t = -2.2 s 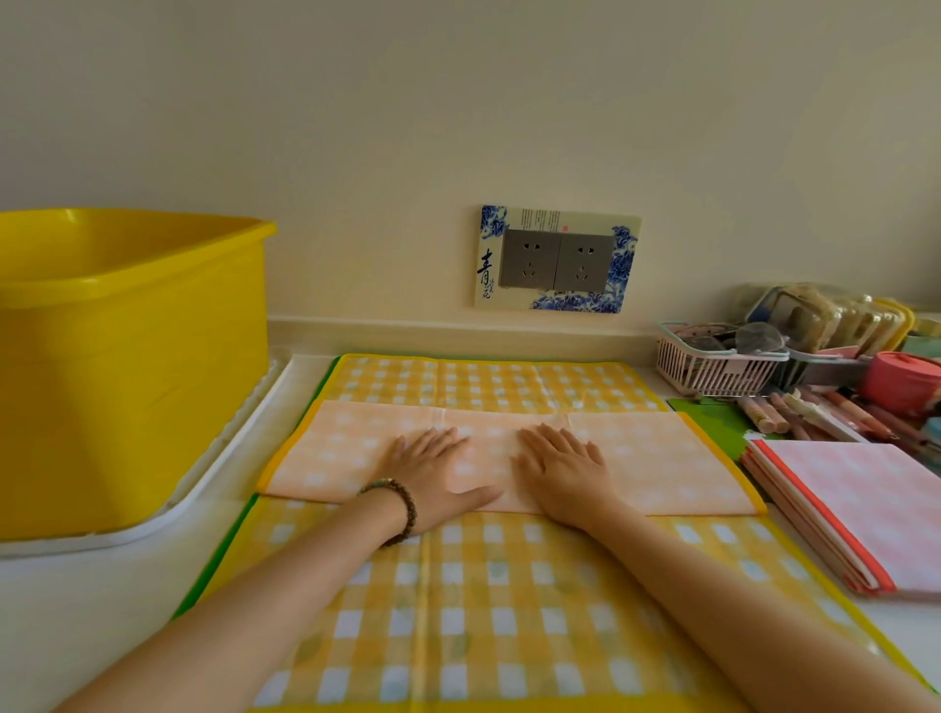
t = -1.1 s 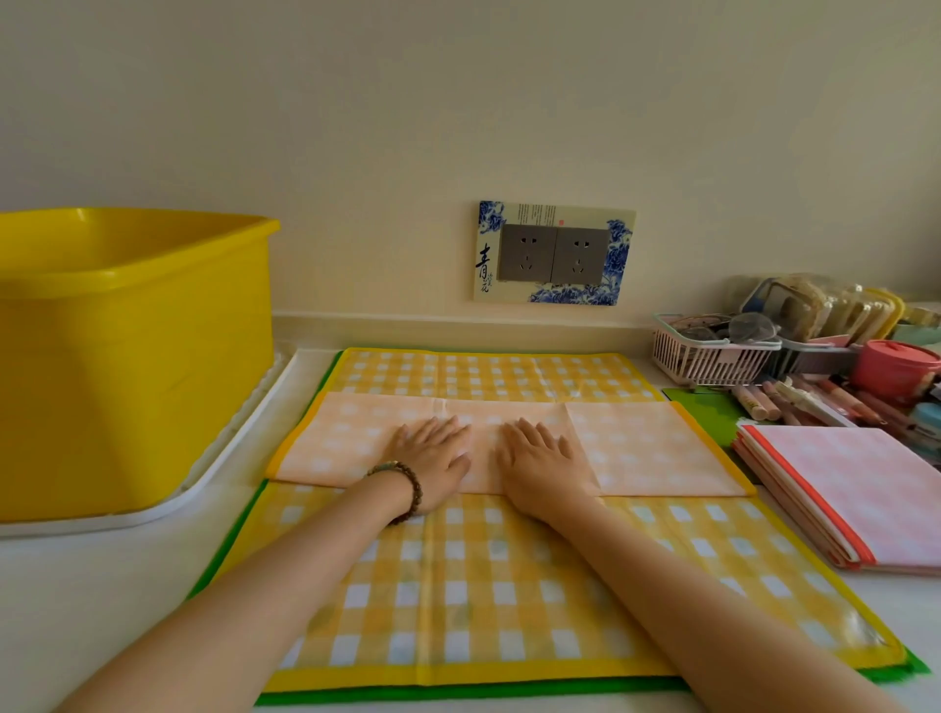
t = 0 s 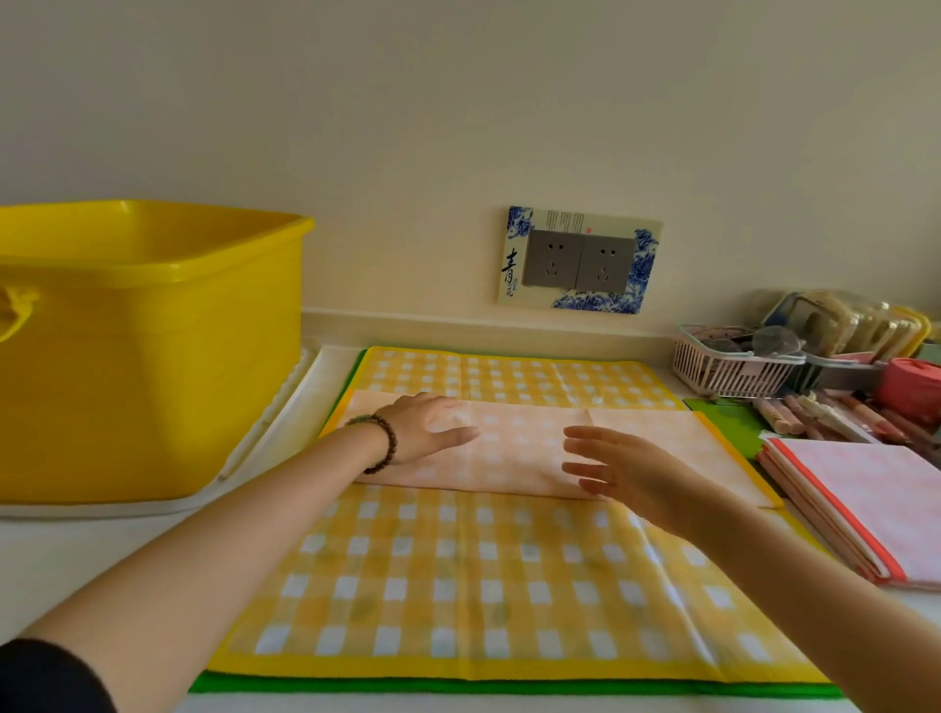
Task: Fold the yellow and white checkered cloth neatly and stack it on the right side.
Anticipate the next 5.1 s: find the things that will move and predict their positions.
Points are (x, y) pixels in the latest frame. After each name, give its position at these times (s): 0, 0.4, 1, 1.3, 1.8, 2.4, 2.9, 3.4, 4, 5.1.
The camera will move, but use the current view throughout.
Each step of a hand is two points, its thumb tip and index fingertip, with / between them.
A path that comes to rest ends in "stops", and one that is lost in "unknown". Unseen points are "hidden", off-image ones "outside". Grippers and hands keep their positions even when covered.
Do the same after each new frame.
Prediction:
yellow and white checkered cloth: (529, 448) (523, 449) (511, 477) (548, 474) (549, 469) (549, 471) (553, 449) (541, 427) (534, 424) (542, 426)
left hand: (485, 434)/(459, 401) (524, 430)/(492, 395) (504, 456)/(451, 450) (505, 488)/(467, 479) (508, 565)/(508, 483) (486, 641)/(500, 487) (453, 491)/(482, 475) (494, 466)/(471, 428) (513, 490)/(529, 472) (512, 497)/(527, 477)
right hand: (567, 446)/(558, 434) (618, 491)/(592, 492) (593, 458)/(601, 435) (596, 447)/(589, 416) (643, 471)/(609, 440) (647, 532)/(597, 506) (622, 479)/(613, 484) (595, 434)/(609, 456) (588, 435)/(591, 414) (630, 493)/(610, 459)

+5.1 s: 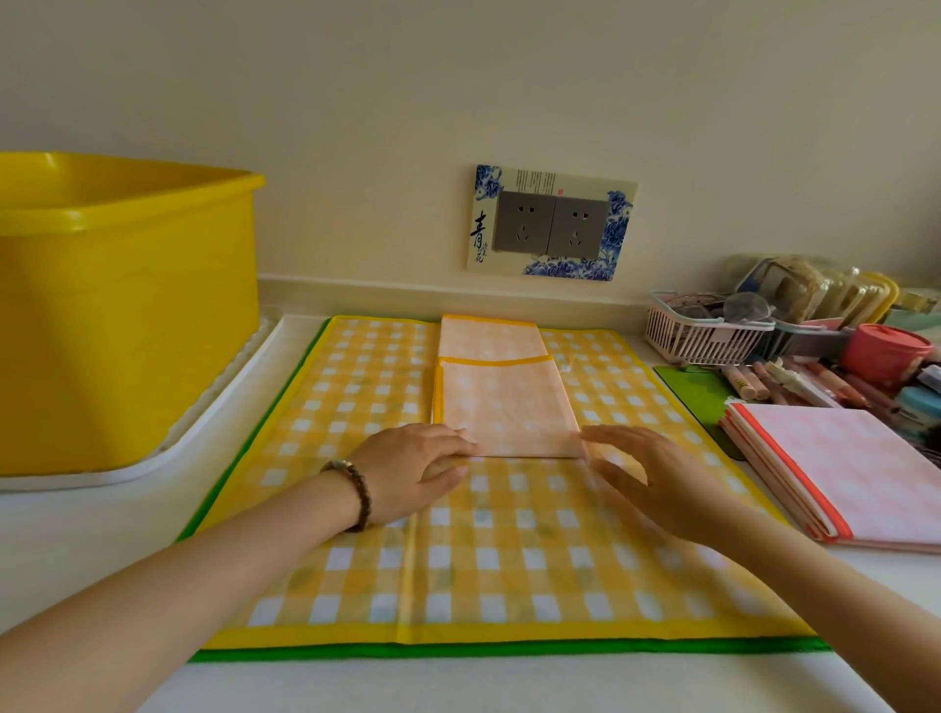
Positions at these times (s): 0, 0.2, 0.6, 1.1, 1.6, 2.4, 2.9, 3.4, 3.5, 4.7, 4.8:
yellow and white checkered cloth: (501, 393) (501, 392) (503, 397) (517, 457) (525, 496) (521, 380) (508, 408) (509, 415) (502, 417) stops
left hand: (469, 465)/(486, 444) (467, 462)/(479, 434) (469, 469)/(471, 430) (405, 478)/(493, 472) (444, 532)/(502, 491) (453, 433)/(429, 463) (465, 387)/(447, 355) (468, 396)/(463, 368) (467, 395)/(462, 367) (450, 423)/(448, 391) (450, 424)/(448, 391)
right hand: (588, 458)/(571, 425) (563, 453)/(543, 413) (586, 454)/(545, 436) (615, 558)/(587, 491) (585, 554)/(535, 490) (570, 422)/(568, 434) (553, 419)/(567, 425) (545, 377)/(554, 351) (517, 367)/(516, 342) (507, 388)/(515, 364) (483, 397)/(486, 370)

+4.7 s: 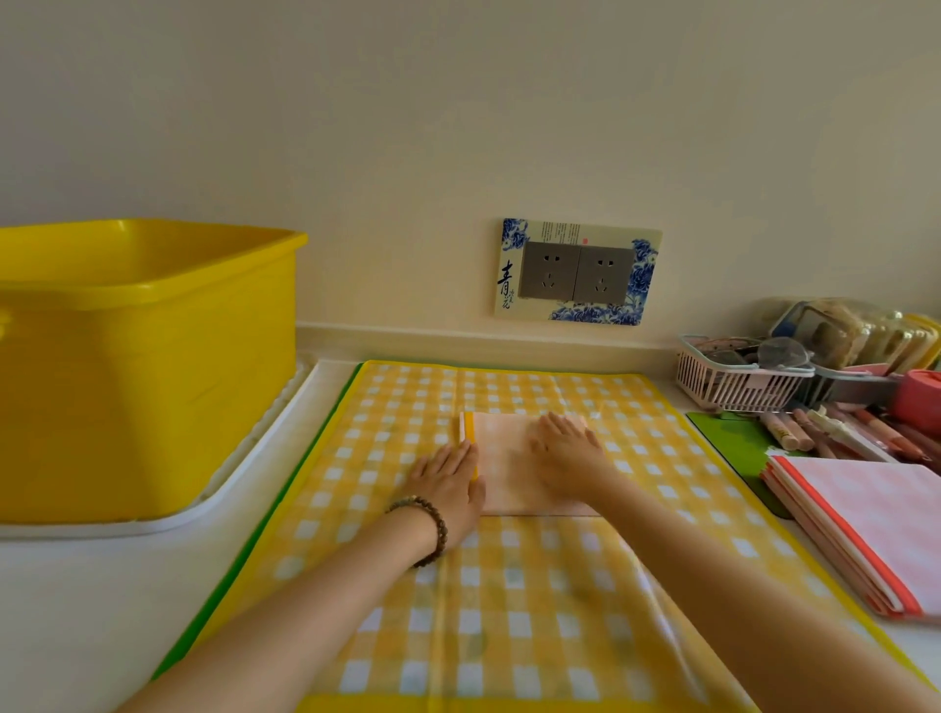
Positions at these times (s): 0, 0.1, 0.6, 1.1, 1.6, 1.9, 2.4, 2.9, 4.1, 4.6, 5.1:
yellow and white checkered cloth: (525, 463) (527, 462) (526, 463) (534, 460) (535, 456) (591, 445) (848, 436) (904, 520) stops
yellow and white checkered cloth: (518, 537) (518, 537) (518, 537) (518, 537) (518, 537) (518, 537) (518, 537) (518, 537) (518, 537) (518, 537) (510, 499)
left hand: (479, 473)/(476, 439) (479, 474)/(476, 440) (480, 474)/(473, 438) (485, 449)/(454, 419) (486, 433)/(454, 413) (520, 439)/(504, 426) (752, 426)/(754, 436) (842, 501)/(831, 501) (659, 510)/(641, 485) (516, 707)/(516, 566) outside/(524, 648)
right hand: (535, 436)/(543, 411) (511, 446)/(514, 417) (547, 461)/(555, 433) (605, 441)/(608, 431) (594, 463)/(602, 463) (642, 433)/(628, 428) (936, 421)/(910, 403) outside (829, 462)/(816, 427) (589, 618)/(577, 548) outside/(555, 619)

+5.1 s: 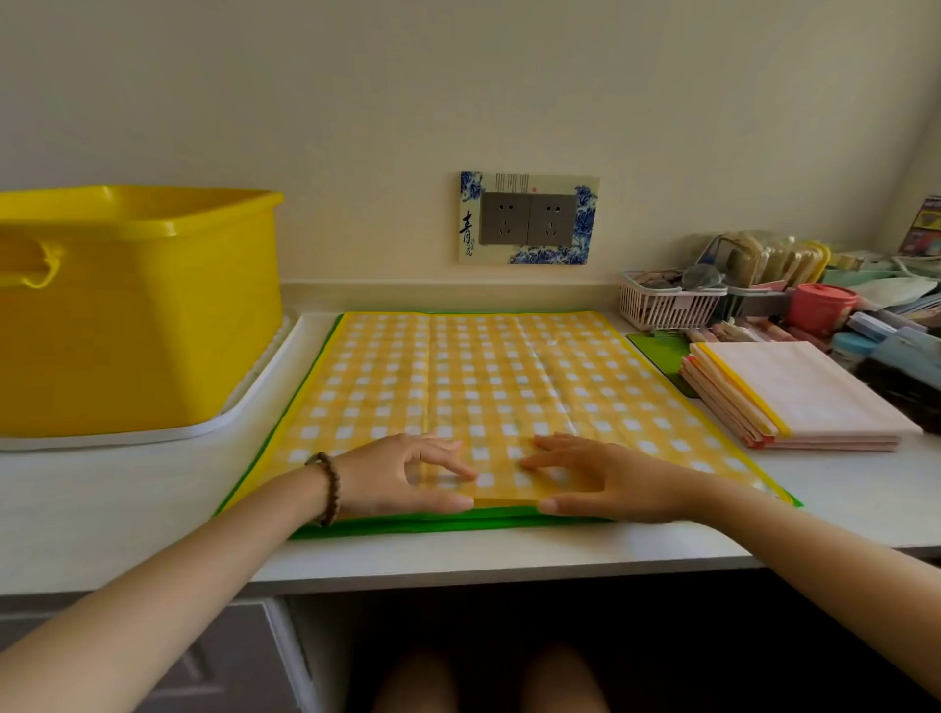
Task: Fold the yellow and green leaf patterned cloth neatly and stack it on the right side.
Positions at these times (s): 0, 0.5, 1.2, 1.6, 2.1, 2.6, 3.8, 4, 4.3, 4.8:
yellow and white checkered cloth: (478, 397) (480, 389) (487, 377) (488, 372) (484, 374) (483, 374) stops
left hand: (475, 506)/(489, 476) (452, 445)/(449, 459) (451, 353)/(442, 349) (483, 379)/(477, 361) (479, 395)/(468, 369) (476, 395)/(464, 369) (482, 398)/(461, 369) (473, 401)/(461, 373) (414, 407)/(413, 380) (421, 400)/(421, 372)
right hand: (538, 508)/(512, 460) (587, 427)/(586, 442) (550, 368)/(550, 370) (550, 347)/(549, 351) (496, 362)/(491, 351) (483, 376)/(478, 360) stops

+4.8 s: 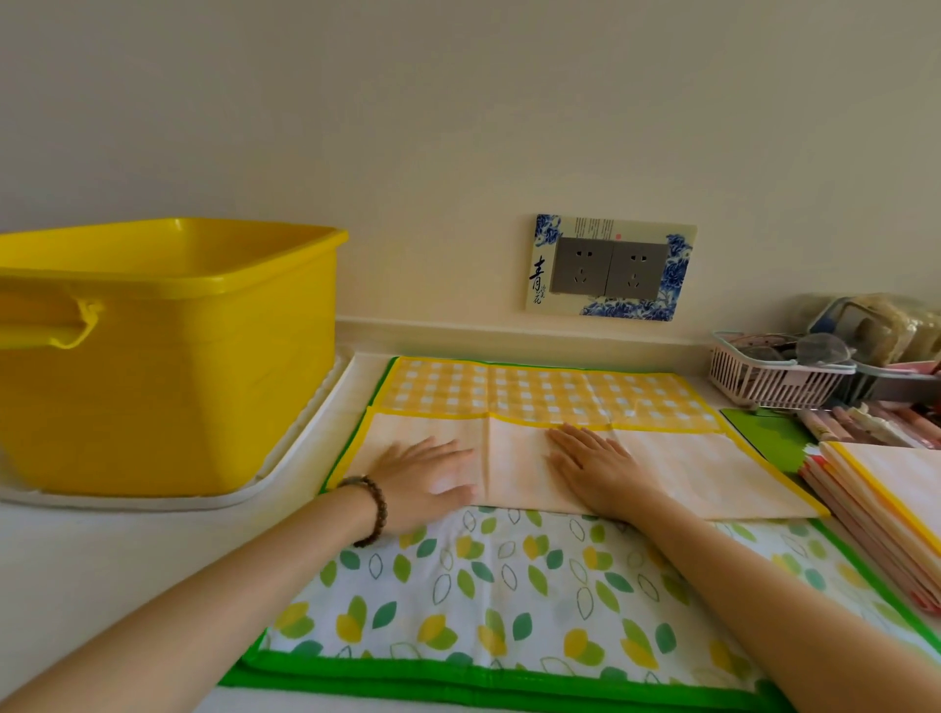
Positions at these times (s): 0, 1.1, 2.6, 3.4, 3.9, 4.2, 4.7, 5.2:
yellow and white checkered cloth: (541, 440) (558, 445) (570, 473) (558, 467) stops
left hand: (479, 485)/(480, 444) (500, 482)/(516, 469) (569, 498)/(564, 448) (548, 492)/(538, 447) (555, 501)/(536, 447) (565, 501)/(539, 446) (551, 495)/(538, 451) (540, 499)/(535, 454)
right hand: (552, 450)/(550, 425) (618, 516)/(596, 471) (615, 432)/(615, 432) (587, 419)/(577, 404) (585, 459)/(578, 433) (680, 475)/(681, 447) (643, 462)/(640, 433) (557, 476)/(562, 443)

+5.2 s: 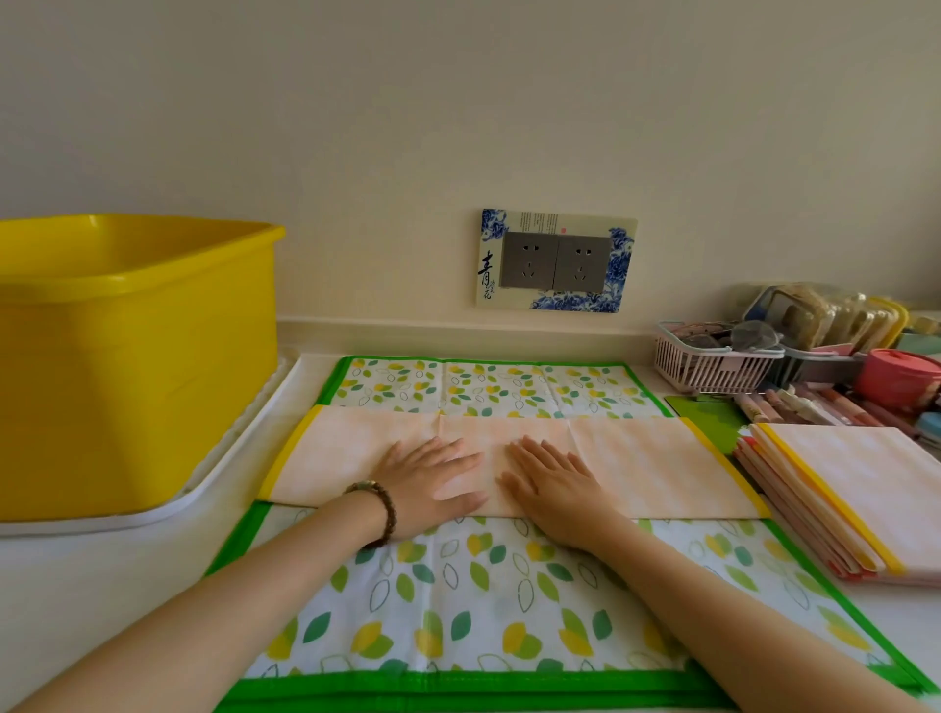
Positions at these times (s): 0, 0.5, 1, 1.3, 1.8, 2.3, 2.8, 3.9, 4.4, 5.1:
yellow and white checkered cloth: (503, 465) (499, 465) (508, 463) (502, 464) (498, 481) (528, 480) (530, 492) (534, 501) (535, 437) (523, 447)
left hand: (486, 494)/(482, 450) (392, 494)/(403, 445) (470, 443)/(447, 411) (517, 443)/(485, 407) (489, 439)/(467, 425) (471, 464)/(455, 457) (496, 524)/(499, 477) (444, 616)/(474, 510) (476, 495)/(459, 474) (501, 507)/(515, 499)
right hand: (503, 470)/(510, 437) (504, 472)/(509, 437) (556, 482)/(545, 460) (620, 533)/(594, 532) (605, 479)/(610, 462) (578, 445)/(574, 415) (618, 473)/(594, 443) (637, 540)/(593, 520) (599, 455)/(597, 477) (581, 462)/(598, 463)

